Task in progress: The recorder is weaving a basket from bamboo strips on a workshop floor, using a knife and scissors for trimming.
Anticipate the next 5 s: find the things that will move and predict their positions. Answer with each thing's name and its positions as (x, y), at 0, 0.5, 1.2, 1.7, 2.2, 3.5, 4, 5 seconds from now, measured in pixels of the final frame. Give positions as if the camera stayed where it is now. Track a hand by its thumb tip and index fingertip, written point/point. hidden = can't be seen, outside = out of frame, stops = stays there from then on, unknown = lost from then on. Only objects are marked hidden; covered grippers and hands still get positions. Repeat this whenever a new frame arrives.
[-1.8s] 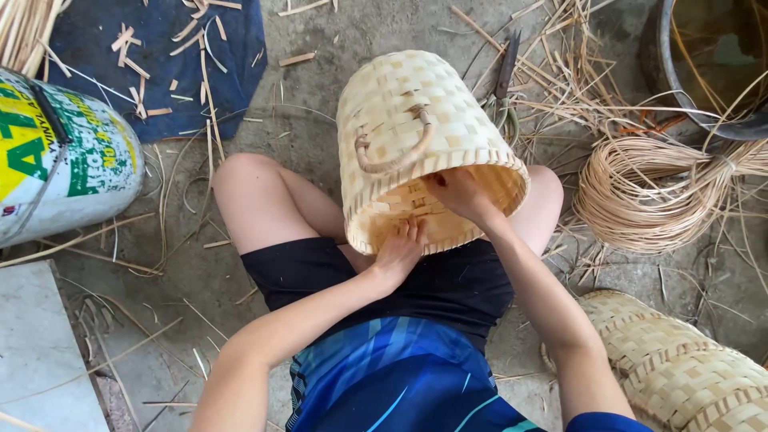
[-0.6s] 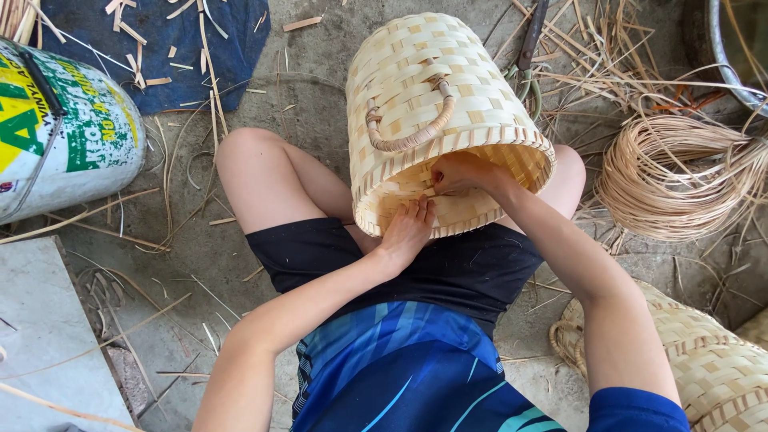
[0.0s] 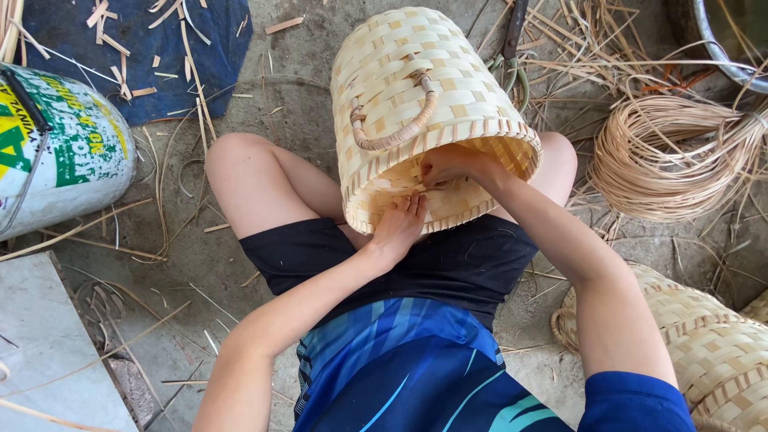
woven bamboo basket with handles: (428, 120) (427, 121) (424, 120) (419, 131) (423, 123) (432, 130) (426, 118) (434, 104)
thin metal weaving needle: hidden hidden hidden hidden (425, 233) (442, 226) (464, 229) hidden
left hand: (411, 222)/(420, 196) (408, 221)/(420, 194) (421, 222)/(414, 192) (424, 229)/(421, 202) (419, 221)/(425, 190) (427, 223)/(439, 182) (427, 220)/(431, 182) (422, 201)/(426, 175)
right hand: (430, 188)/(432, 186) (429, 189)/(430, 183) (431, 190)/(426, 182) (433, 200)/(432, 194) (432, 175)/(440, 174) (441, 232)/(450, 234) (467, 246)/(472, 259) (438, 164)/(441, 159)

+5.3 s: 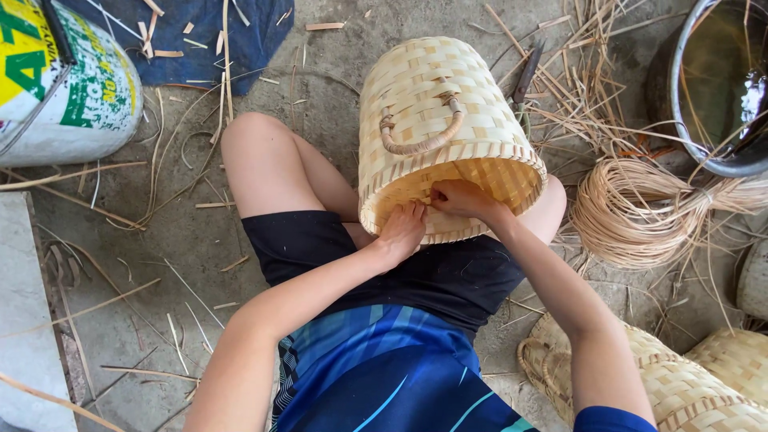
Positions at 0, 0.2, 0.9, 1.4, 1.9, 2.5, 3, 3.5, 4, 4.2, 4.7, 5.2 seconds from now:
woven bamboo basket with handles: (446, 140) (449, 138) (447, 137) (451, 138) (450, 134) (448, 131) (453, 130) (450, 132) (450, 134) (447, 126) (415, 86) (409, 50)
left hand: (412, 235)/(421, 205) (413, 233)/(420, 215) (413, 227)/(420, 203) (414, 228)/(423, 202) (415, 227)/(425, 199) (414, 222)/(422, 198) (416, 223)/(420, 210) (416, 229)/(423, 204) (417, 220)/(429, 194) (417, 216)/(437, 184) (401, 131)/(372, 123) (396, 148)/(391, 140)
right hand: (434, 202)/(436, 200) (436, 205)/(436, 200) (437, 200)/(438, 198) (439, 203)/(444, 198) (438, 198)/(441, 194) (437, 197)/(439, 192) (433, 205)/(435, 198) (448, 214)/(443, 197) (467, 207)/(462, 187) (517, 208)/(514, 193) (594, 207)/(591, 193) (601, 198)/(596, 185)

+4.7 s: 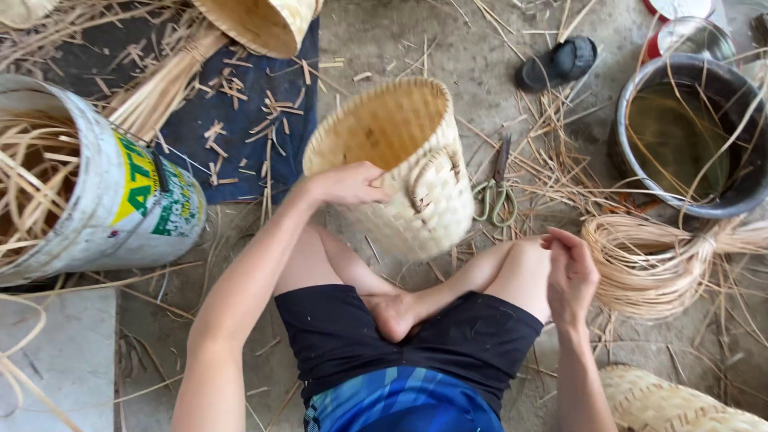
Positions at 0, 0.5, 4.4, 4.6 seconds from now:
woven bamboo basket with handles: (394, 166) (383, 141) hidden hidden
left hand: (387, 199)/(365, 196) (383, 212)/(379, 207) (381, 250)/(368, 246) (379, 245)/(370, 242)

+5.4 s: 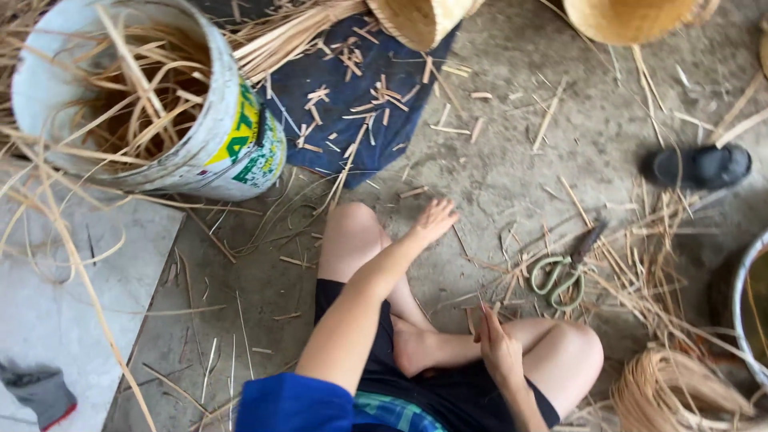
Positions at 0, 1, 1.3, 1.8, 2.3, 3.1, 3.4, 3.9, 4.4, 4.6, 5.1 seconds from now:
green-handled scissors: (569, 264) (569, 264) (569, 264) (569, 264) (569, 264) (569, 264) (569, 264) (569, 264) (569, 264) (588, 260) (577, 255)
long thin bamboo strip: (458, 235) (415, 262) (435, 277) (473, 309) (399, 316) (388, 311) (392, 305) (394, 305) (354, 301) (324, 308) (331, 302)
thin metal weaving needle: (482, 305) (596, 316) (695, 349) (619, 349) (614, 312) (600, 314) (606, 322) (604, 339) (512, 312) (504, 284) (505, 260)
left hand: (446, 218)/(456, 210) (499, 291)/(496, 286) (472, 292)/(469, 296) (544, 324)/(555, 289) (546, 323)/(557, 321) (547, 329)/(547, 323) (546, 319)/(542, 322) (552, 326)/(549, 326) (509, 312)/(513, 306) (493, 287)/(499, 281) (495, 270)/(506, 271)
right hand: (483, 320)/(485, 301) (577, 278)/(557, 270) (677, 301)/(654, 292) (584, 311)/(567, 313) (628, 318)/(613, 304) (596, 319)/(580, 308) (634, 326)/(621, 306) (625, 332)/(612, 316) (522, 315)/(513, 306) (564, 271)/(577, 272) (553, 276)/(580, 279)

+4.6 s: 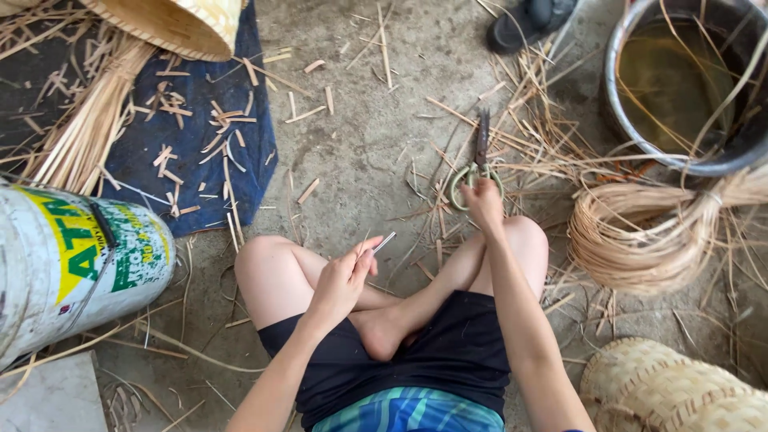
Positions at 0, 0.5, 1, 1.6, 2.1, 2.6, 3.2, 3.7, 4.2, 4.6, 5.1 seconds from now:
green-handled scissors: (479, 166) (475, 164) (464, 305) (477, 322) (489, 317) (486, 303) (441, 204) (437, 191) (435, 193) (484, 276) (509, 315)
long thin bamboo strip: (234, 367) (224, 361) (201, 382) (225, 394) (163, 384) (193, 377) (219, 372) (208, 357) (196, 341) (187, 329) (213, 287)
thin metal weaving needle: (383, 242) (356, 226) hidden hidden hidden hidden hidden hidden hidden hidden hidden
left hand: (371, 252)/(380, 242) (350, 241)/(364, 234) (325, 256)/(336, 243) (329, 298)/(349, 280) (321, 306)/(338, 288) (326, 284)/(324, 262) (335, 277)/(350, 268) unknown
right hand: (456, 190)/(469, 183) (464, 195)/(487, 183) (488, 312)/(467, 319) (499, 351)/(482, 346) (517, 340)/(500, 333) (504, 344)/(500, 304) (434, 216)/(447, 227) (429, 217)/(454, 211) (431, 217)/(452, 214) (487, 306)/(479, 297) (541, 353)/(524, 342)

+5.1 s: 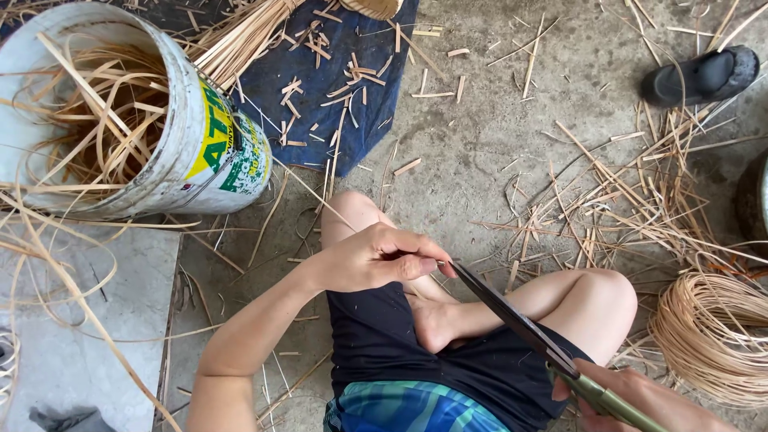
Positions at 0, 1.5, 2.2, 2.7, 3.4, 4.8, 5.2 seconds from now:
green-handled scissors: (562, 362) (588, 370) (525, 347) (553, 224) (538, 207) (550, 213) (550, 213)
long thin bamboo strip: (330, 209) (351, 163) (319, 193) (471, 262) (561, 277) (452, 191) (450, 194)
left hand: (426, 267)/(449, 264) (425, 285)/(440, 280) (444, 238)/(457, 222) (440, 294)/(454, 286) (444, 340)/(456, 336) (496, 270)/(512, 276) (494, 282)/(505, 295)
right hand: (583, 414)/(563, 395) (615, 417)/(603, 395) (516, 385)/(513, 362) (529, 229)/(528, 241) (519, 221)/(535, 229) (541, 262)/(538, 257) (524, 259)/(522, 253)

